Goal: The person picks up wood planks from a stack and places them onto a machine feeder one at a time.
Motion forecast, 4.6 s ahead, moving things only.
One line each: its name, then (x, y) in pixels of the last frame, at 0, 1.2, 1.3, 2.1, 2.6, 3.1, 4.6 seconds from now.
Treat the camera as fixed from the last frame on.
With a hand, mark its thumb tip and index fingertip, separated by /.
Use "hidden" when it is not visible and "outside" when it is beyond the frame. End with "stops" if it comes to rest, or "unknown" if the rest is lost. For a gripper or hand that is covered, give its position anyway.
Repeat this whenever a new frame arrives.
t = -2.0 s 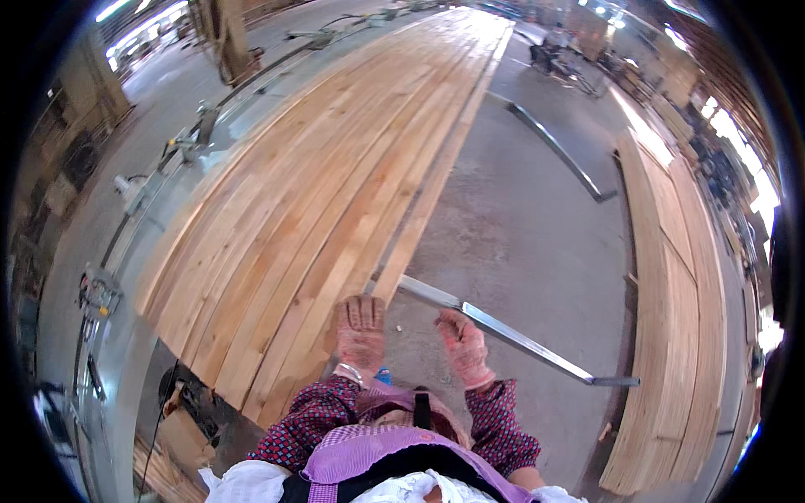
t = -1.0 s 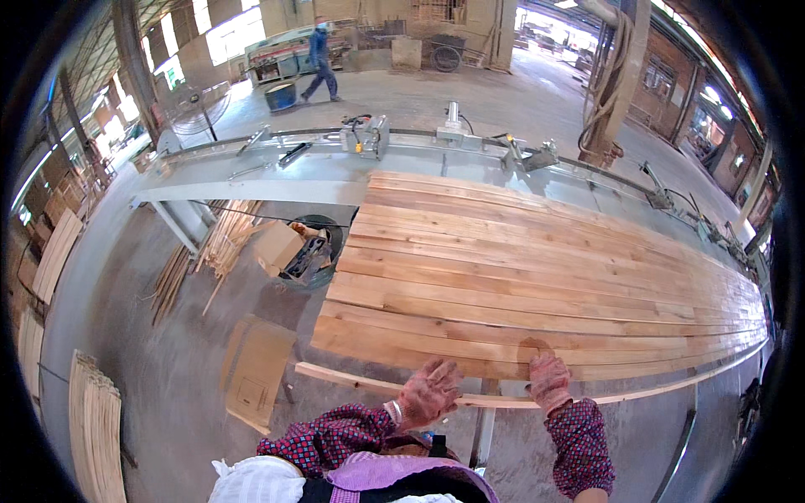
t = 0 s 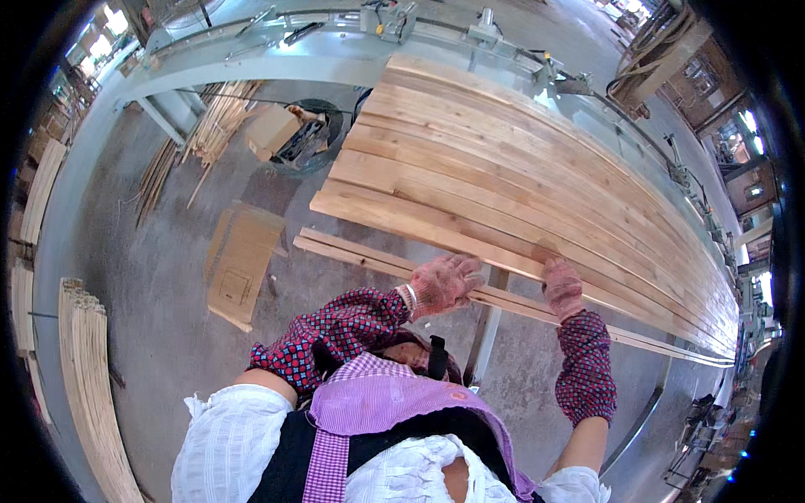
bundle of long wood planks: (509, 302) (513, 302) (511, 301) (547, 310) (559, 315) (558, 313) (518, 298)
long wood plank: hidden (521, 240) (521, 240) (544, 291) (549, 293) (550, 288) hidden
long wood plank: hidden hidden hidden (536, 232) (550, 245) (550, 245) hidden
left hand: (464, 307)/(478, 281) (456, 316)/(457, 276) (449, 309)/(456, 265) (448, 318)/(467, 252) (445, 316)/(465, 247) (451, 312)/(474, 256) (452, 306)/(464, 257)
right hand: (544, 277)/(546, 266) (541, 269)/(542, 250) (527, 252)/(538, 235) (532, 224)/(535, 225) (510, 278)/(523, 276) (512, 281)/(529, 283) (528, 264)/(545, 238)

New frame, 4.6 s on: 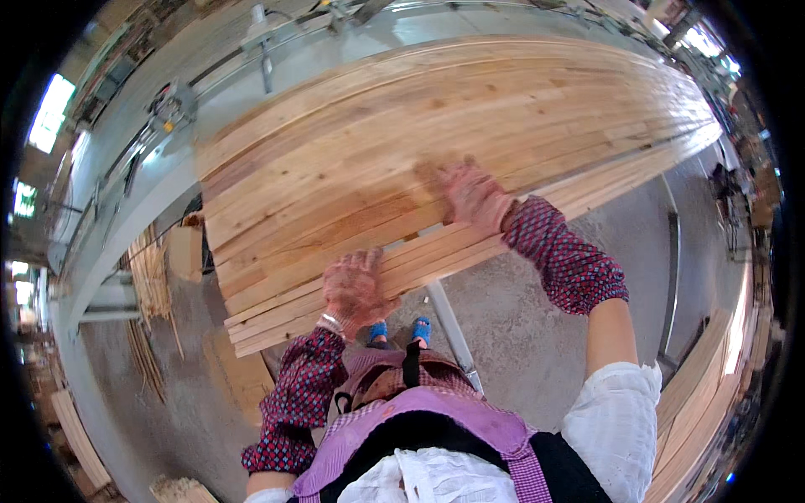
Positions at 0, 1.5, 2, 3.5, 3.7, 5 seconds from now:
bundle of long wood planks: (453, 249) (424, 252) (431, 241) (421, 243) (425, 240) (528, 204)
left hand: (397, 303)/(376, 253) (414, 296)/(380, 234) (412, 302)/(384, 237) (413, 306)/(393, 239) (414, 305)/(394, 236) (397, 309)/(379, 242)
right hand: (441, 209)/(437, 174) (452, 199)/(462, 194) (441, 194)/(448, 192) (432, 199)/(431, 187) (420, 207)/(434, 191) (400, 204)/(422, 194)

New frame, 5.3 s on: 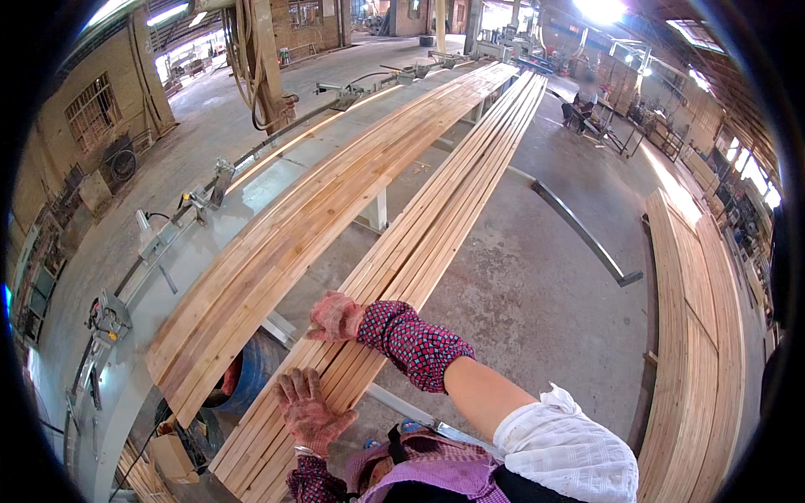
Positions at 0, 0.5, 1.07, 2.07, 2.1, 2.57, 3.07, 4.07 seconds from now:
bundle of long wood planks: (400, 277) (401, 278) (393, 281) (398, 263) (399, 261) (402, 264) (389, 311) (318, 395)
left hand: (355, 418)/(308, 373) (354, 416)/(310, 374) (356, 414)/(309, 374) (310, 471)/(263, 444) (310, 471)/(263, 445) (315, 487)/(265, 460) (337, 498)/(286, 475) (302, 473)/(267, 459)
right hand: (310, 338)/(324, 322) (312, 334)/(322, 321) (312, 337)/(325, 325) (323, 319)/(348, 311) (325, 321)/(349, 312) (326, 330)/(349, 324) (341, 334)/(363, 327) (317, 304)/(309, 279)

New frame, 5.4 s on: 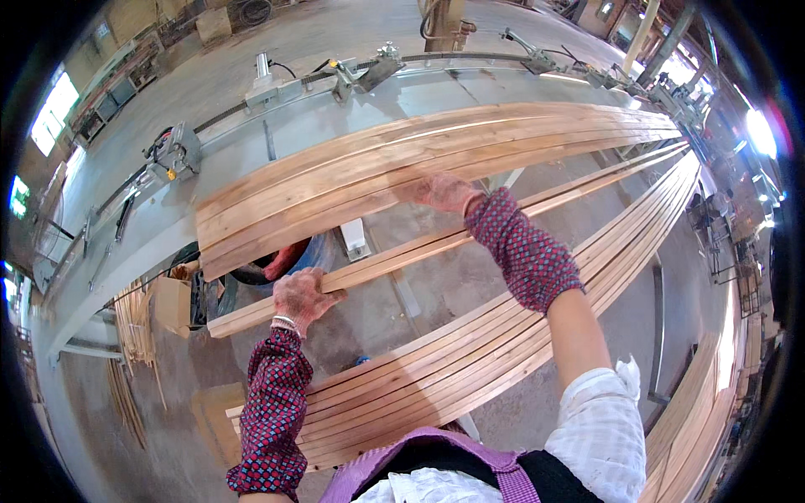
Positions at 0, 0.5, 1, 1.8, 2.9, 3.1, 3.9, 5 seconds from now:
bundle of long wood planks: (421, 249) (402, 252) (412, 250) (389, 253) (390, 244) (386, 245) (395, 242) (395, 248)
long wood plank: (424, 254) (406, 260) hidden hidden hidden hidden hidden hidden
long wood plank: hidden (379, 185) (401, 191) hidden hidden hidden hidden hidden
long wood plank: hidden hidden (386, 170) (380, 194) hidden hidden hidden hidden
long wood plank: hidden hidden hidden hidden (346, 150) (346, 150) (374, 183) (383, 215)
left hand: (339, 300)/(317, 285) (339, 295)/(311, 269) (346, 295)/(315, 247) (345, 297)/(308, 248) (342, 297)/(313, 238) (341, 299)/(313, 242) (340, 298)/(315, 238) (346, 311)/(332, 239)
right hand: (413, 204)/(424, 197) (433, 223)/(436, 218) (417, 192)/(418, 187) (410, 186)/(417, 181) (428, 204)/(439, 204) (398, 173)/(402, 161) (413, 216)/(418, 206) (416, 211)/(409, 211)

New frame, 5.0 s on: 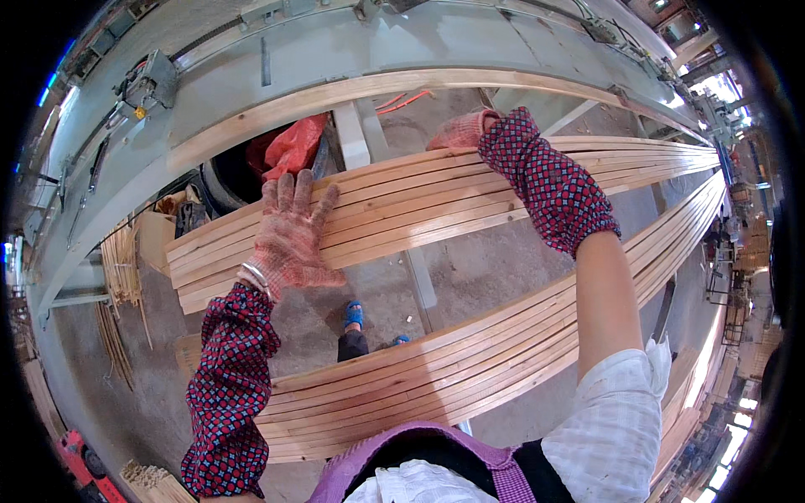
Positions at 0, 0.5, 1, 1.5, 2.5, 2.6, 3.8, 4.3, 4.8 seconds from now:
bundle of long wood planks: (409, 201) (391, 205) (382, 200) (433, 178) (495, 172) (495, 171) (472, 171) (406, 183) (406, 183)
long wood plank: (402, 163) (378, 167) hidden hidden hidden hidden hidden hidden hidden
long wood plank: (390, 83) (377, 85) (341, 172) hidden hidden hidden hidden hidden hidden
left hand: (341, 276)/(332, 185) (335, 275)/(325, 191) (341, 268)/(333, 185) (326, 260)/(324, 180) (321, 255)/(317, 177) (321, 255)/(317, 177) (329, 255)/(322, 180) (340, 254)/(329, 178) (342, 253)/(331, 177)
right hand: (439, 158)/(430, 156) (409, 92)/(416, 71) (432, 147)/(454, 147) (395, 174)/(418, 131) (365, 217)/(385, 159) (365, 216)/(385, 159) (373, 216)/(393, 161) (380, 210)/(397, 156) (383, 209)/(399, 156)

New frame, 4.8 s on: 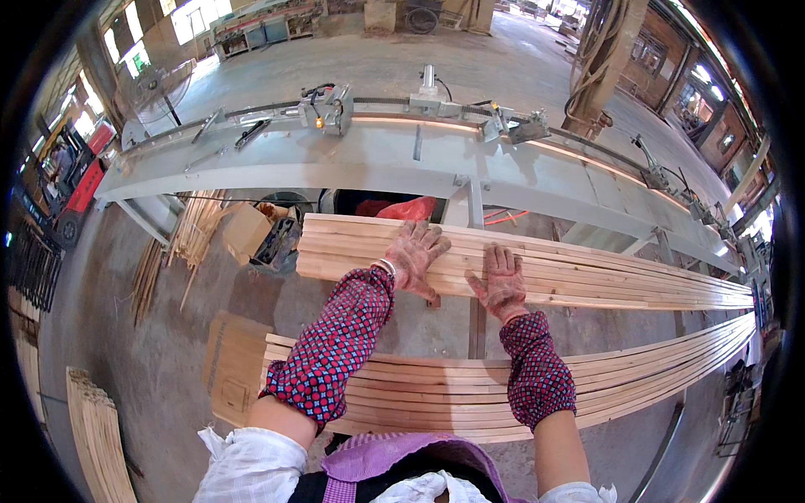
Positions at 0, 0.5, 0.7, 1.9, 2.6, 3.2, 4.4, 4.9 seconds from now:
bundle of long wood planks: (491, 264) (487, 265) (484, 264) (475, 266) (476, 263) (521, 263) (531, 273) (536, 268)
long wood plank: (535, 143) (535, 143) (535, 143) (463, 217) (462, 220) hidden hidden hidden
left hand: (431, 295)/(445, 241) (430, 295)/(445, 240) (430, 294)/(445, 240) (432, 296)/(449, 244) (431, 299)/(448, 244) (417, 298)/(439, 243) (416, 291)/(438, 240) (414, 290)/(434, 238)
right hand: (468, 279)/(490, 246) (468, 279)/(490, 245) (468, 279)/(491, 245) (491, 233)/(491, 227) (487, 224)/(489, 224) (464, 237)/(478, 229) (436, 276)/(461, 244) (434, 274)/(460, 243)

